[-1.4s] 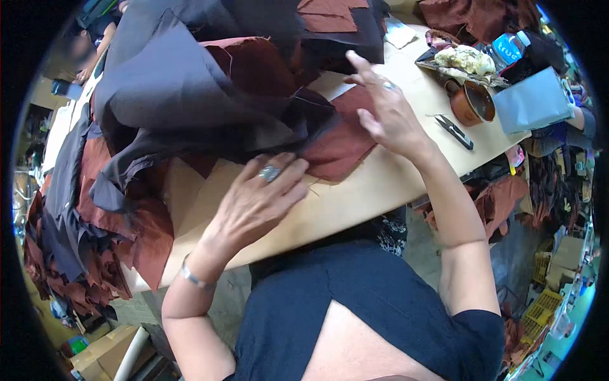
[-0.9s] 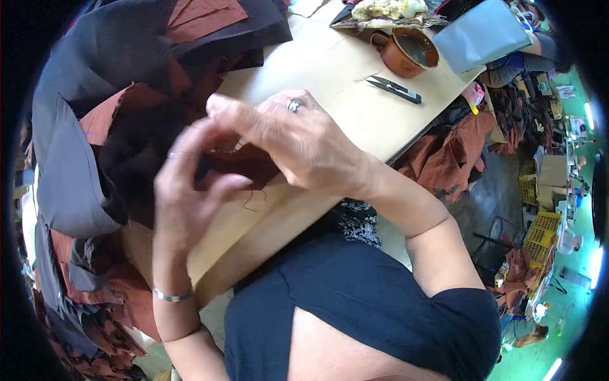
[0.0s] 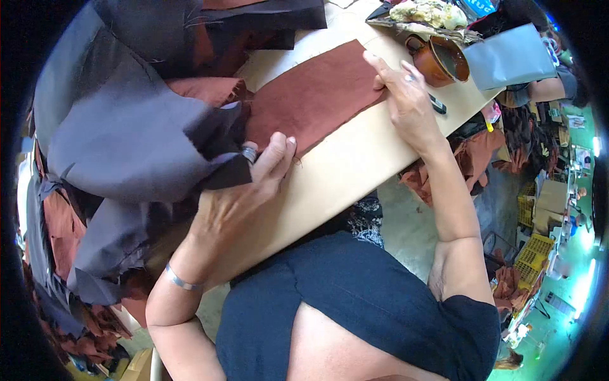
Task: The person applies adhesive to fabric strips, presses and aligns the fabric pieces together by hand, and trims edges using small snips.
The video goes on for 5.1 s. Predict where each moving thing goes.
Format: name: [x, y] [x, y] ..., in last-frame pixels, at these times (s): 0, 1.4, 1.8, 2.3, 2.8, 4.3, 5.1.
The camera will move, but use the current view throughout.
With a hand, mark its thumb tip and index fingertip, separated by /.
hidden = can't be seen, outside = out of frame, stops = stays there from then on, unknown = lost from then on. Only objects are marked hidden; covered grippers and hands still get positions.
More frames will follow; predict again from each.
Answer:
dark gray and rust-brown sewn fabric piece: [176, 138] [181, 134] [184, 134] [185, 136] [185, 136] [178, 158] [176, 160]
left hand: [269, 181]/[294, 144] [271, 177]/[291, 146] [269, 178]/[290, 146] [266, 178]/[284, 154] [267, 185]/[285, 153] [271, 193]/[272, 174] [273, 190]/[272, 174]
right hand: [391, 88]/[368, 58] [402, 107]/[391, 84] [405, 98]/[393, 73] [397, 103]/[378, 75] [410, 109]/[383, 82] [354, 144]/[319, 116] [311, 182]/[296, 156]

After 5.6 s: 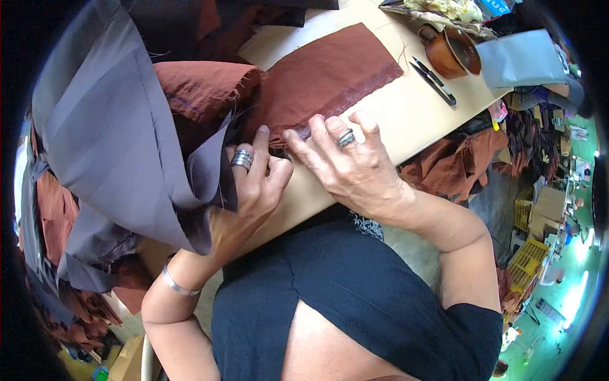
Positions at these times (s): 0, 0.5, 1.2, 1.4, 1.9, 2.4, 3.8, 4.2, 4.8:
dark gray and rust-brown sewn fabric piece: [167, 138] [164, 140] [162, 143] [162, 142] [161, 143] [183, 127] [52, 227] stops
dark gray and rust-brown sewn fabric piece: [167, 24] [167, 24] [167, 24] [167, 24] [167, 24] [167, 24] [167, 24] [167, 24] [75, 126]
left hand: [265, 170]/[261, 171] [266, 172]/[260, 174] [263, 183]/[262, 174] [264, 183]/[264, 173] [262, 185]/[261, 175] [222, 234]/[225, 224] unknown
right hand: [317, 160]/[301, 129] [323, 159]/[293, 142] [327, 163]/[297, 145] [323, 159]/[296, 138] [323, 160]/[301, 142] [323, 105]/[281, 77] unknown

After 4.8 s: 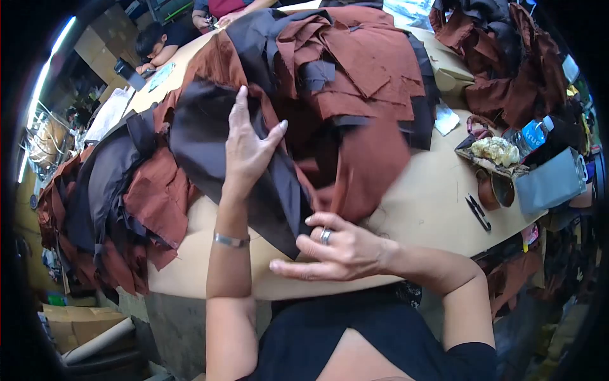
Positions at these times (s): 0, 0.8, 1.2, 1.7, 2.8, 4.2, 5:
dark gray and rust-brown sewn fabric piece: [266, 152] [282, 184] [289, 184] [295, 190] [307, 199] [304, 199] [290, 180]
small black thread snips: [479, 212] [479, 212] [479, 212] [479, 212] [473, 232] [451, 235] hidden
left hand: [280, 122]/[244, 87] [345, 219]/[349, 198] [381, 252]/[393, 226] [375, 226]/[389, 214] [391, 233]/[399, 224] [391, 235]/[399, 226] [370, 213]/[377, 202]
right hand: [308, 259]/[275, 266] [426, 221]/[416, 175] [450, 242]/[460, 187] [428, 224]/[421, 197] [475, 241]/[478, 207] [455, 236]/[452, 202] [478, 210]/[468, 188]

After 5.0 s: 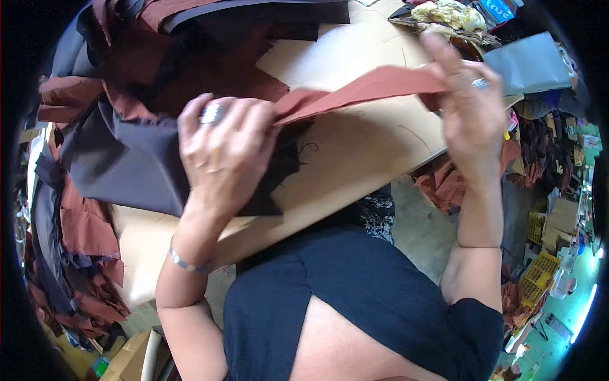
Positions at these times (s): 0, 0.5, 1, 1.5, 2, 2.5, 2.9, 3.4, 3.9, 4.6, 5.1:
dark gray and rust-brown sewn fabric piece: [162, 129] [170, 119] [181, 132] [184, 130] [185, 134] [188, 133] [190, 135] [190, 134] [191, 136] [186, 137] [186, 142]
left hand: [269, 125]/[270, 105] [132, 149]/[143, 111] [286, 160]/[302, 135] [291, 160]/[307, 138] [292, 161]/[306, 141] [288, 163]/[305, 138] [291, 163]/[300, 141] [292, 163]/[301, 141] [293, 164]/[303, 140] [288, 171]/[303, 143] [286, 177]/[289, 156]
right hand: [445, 83]/[419, 44] [369, 13]/outside [467, 79]/[478, 58] [471, 86]/[484, 71] [418, 93]/[398, 73] [419, 84]/[405, 62] [407, 95]/[390, 72] [401, 114]/[365, 95] [490, 94]/[473, 70] [375, 131]/[346, 113] [378, 116]/[358, 87]

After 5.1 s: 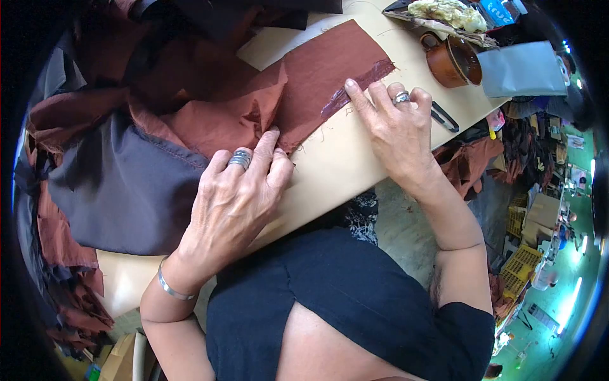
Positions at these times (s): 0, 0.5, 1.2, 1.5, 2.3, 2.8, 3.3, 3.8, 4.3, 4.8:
dark gray and rust-brown sewn fabric piece: [157, 143] [160, 146] [161, 147] [160, 144] [123, 156] [84, 176] hidden [126, 111] [120, 128] [78, 102]
left hand: [268, 181]/[271, 158] [264, 180]/[267, 161] [265, 181]/[268, 158] [262, 182]/[269, 157] [244, 194]/[243, 158] [252, 191]/[252, 176] [59, 207]/[39, 168] [66, 251]/[63, 231] [232, 112]/[226, 76] [73, 150]/[85, 88]
right hand: [368, 114]/[348, 82] [351, 132]/[331, 99] [314, 163]/[291, 148] [318, 160]/[294, 151] [416, 70]/[391, 48] unknown

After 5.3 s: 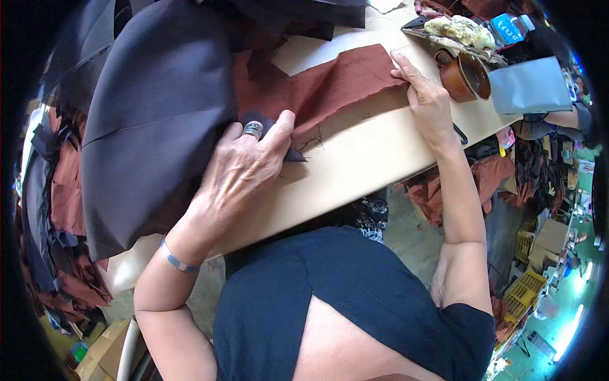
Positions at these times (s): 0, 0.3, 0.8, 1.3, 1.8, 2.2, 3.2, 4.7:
dark gray and rust-brown sewn fabric piece: [181, 119] [183, 122] [196, 119] [195, 119] [192, 121] [192, 123] stops
left hand: [264, 157]/[286, 123] [274, 161]/[299, 125] [290, 152]/[303, 115] [289, 149]/[303, 116] [289, 149]/[301, 118] [294, 151]/[300, 124] [286, 164]/[293, 136] [282, 167]/[286, 155]
right hand: [409, 82]/[394, 50] [440, 82]/[423, 43] [474, 93]/[479, 66] [470, 101]/[484, 83] [425, 113]/[402, 89] [408, 117]/[396, 90] [385, 129]/[365, 102] [496, 111]/[485, 97]

